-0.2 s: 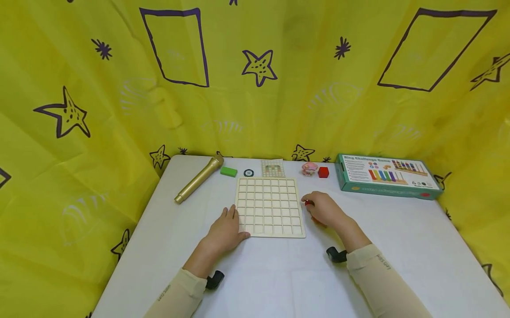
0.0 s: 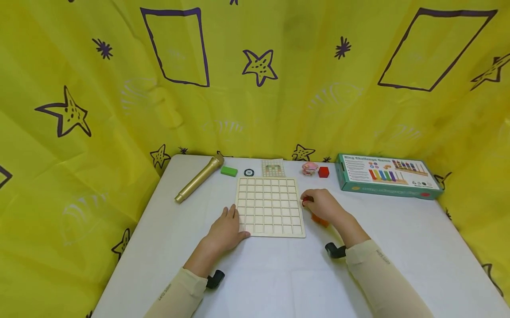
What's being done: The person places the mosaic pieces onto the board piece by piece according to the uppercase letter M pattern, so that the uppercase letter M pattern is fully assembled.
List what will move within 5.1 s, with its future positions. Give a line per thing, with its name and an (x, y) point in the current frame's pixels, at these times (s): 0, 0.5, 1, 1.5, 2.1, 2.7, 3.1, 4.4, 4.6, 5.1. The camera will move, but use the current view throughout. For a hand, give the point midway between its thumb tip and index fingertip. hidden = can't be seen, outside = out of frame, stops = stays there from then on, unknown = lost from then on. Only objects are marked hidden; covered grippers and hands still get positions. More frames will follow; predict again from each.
red quarter-circle mosaic piece: (305, 200) (288, 196) (271, 191) (257, 192) (250, 195) stops
right hand: (306, 203) (292, 196) (277, 191) (262, 191) (253, 193) (253, 195) (253, 195) (276, 196) (286, 196) (304, 200)

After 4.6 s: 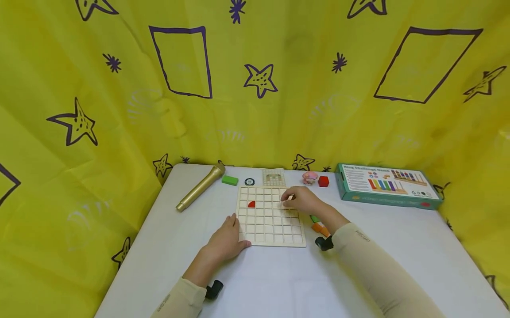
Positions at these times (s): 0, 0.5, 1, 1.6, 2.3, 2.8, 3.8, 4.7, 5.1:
green square mosaic piece: (312, 211) (312, 211) (312, 211) (310, 212) (308, 214) (302, 204) (279, 202) (266, 202) (262, 202)
right hand: (286, 204) (304, 208) (312, 211) (312, 213) (311, 213) (305, 205) (283, 201) (270, 201) (266, 201)

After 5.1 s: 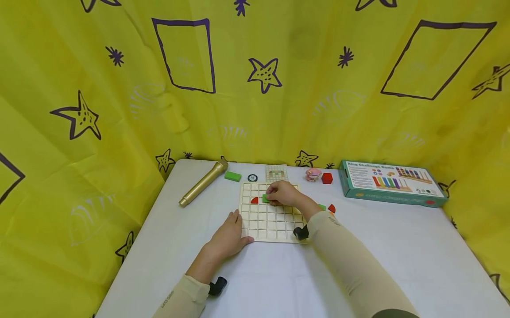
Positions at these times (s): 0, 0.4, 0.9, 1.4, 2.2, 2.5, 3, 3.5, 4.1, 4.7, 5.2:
right hand: (269, 198) (267, 199) (266, 200) (267, 200) (267, 200) (269, 201) (281, 198) (295, 202) (308, 213) (317, 219) (322, 223)

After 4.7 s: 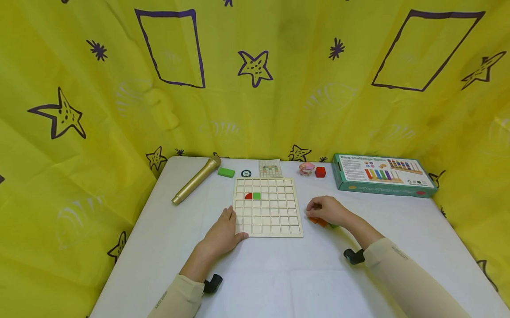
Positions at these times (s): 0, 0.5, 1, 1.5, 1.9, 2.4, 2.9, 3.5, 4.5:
orange square mosaic piece: (313, 219) (313, 218) (313, 217) (312, 217) (310, 218) (308, 205) (299, 198) (285, 195) (273, 195)
right hand: (311, 213) (316, 217) (317, 220) (315, 221) (313, 220) (310, 208) (301, 199) (289, 195) (278, 195)

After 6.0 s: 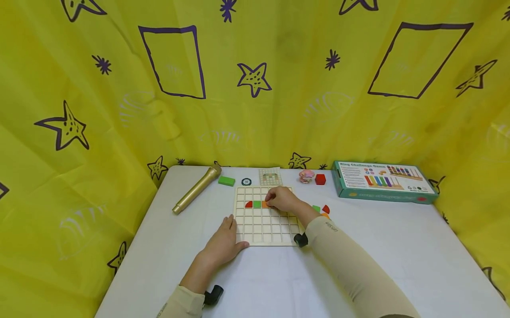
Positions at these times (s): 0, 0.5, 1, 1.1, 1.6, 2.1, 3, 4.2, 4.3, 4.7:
green square mosaic piece: hidden hidden hidden hidden (316, 217) (316, 217) (314, 216) (309, 215) (308, 214) (301, 208)
right hand: (270, 204) (269, 203) (281, 203) (285, 204) (301, 204) (311, 210) (319, 217) (314, 214) (313, 213) (306, 207)

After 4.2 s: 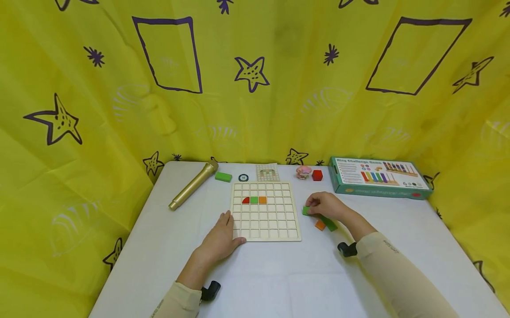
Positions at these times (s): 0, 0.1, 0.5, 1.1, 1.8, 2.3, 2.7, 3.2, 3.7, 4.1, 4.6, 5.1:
green square mosaic piece: (306, 211) (305, 210) (298, 205) (289, 202) (279, 199) (273, 198) stops
right hand: (311, 210) (310, 209) (303, 204) (294, 200) (284, 197) (278, 198) (276, 198) (274, 199) (275, 200) (275, 199) (284, 199) (300, 199)

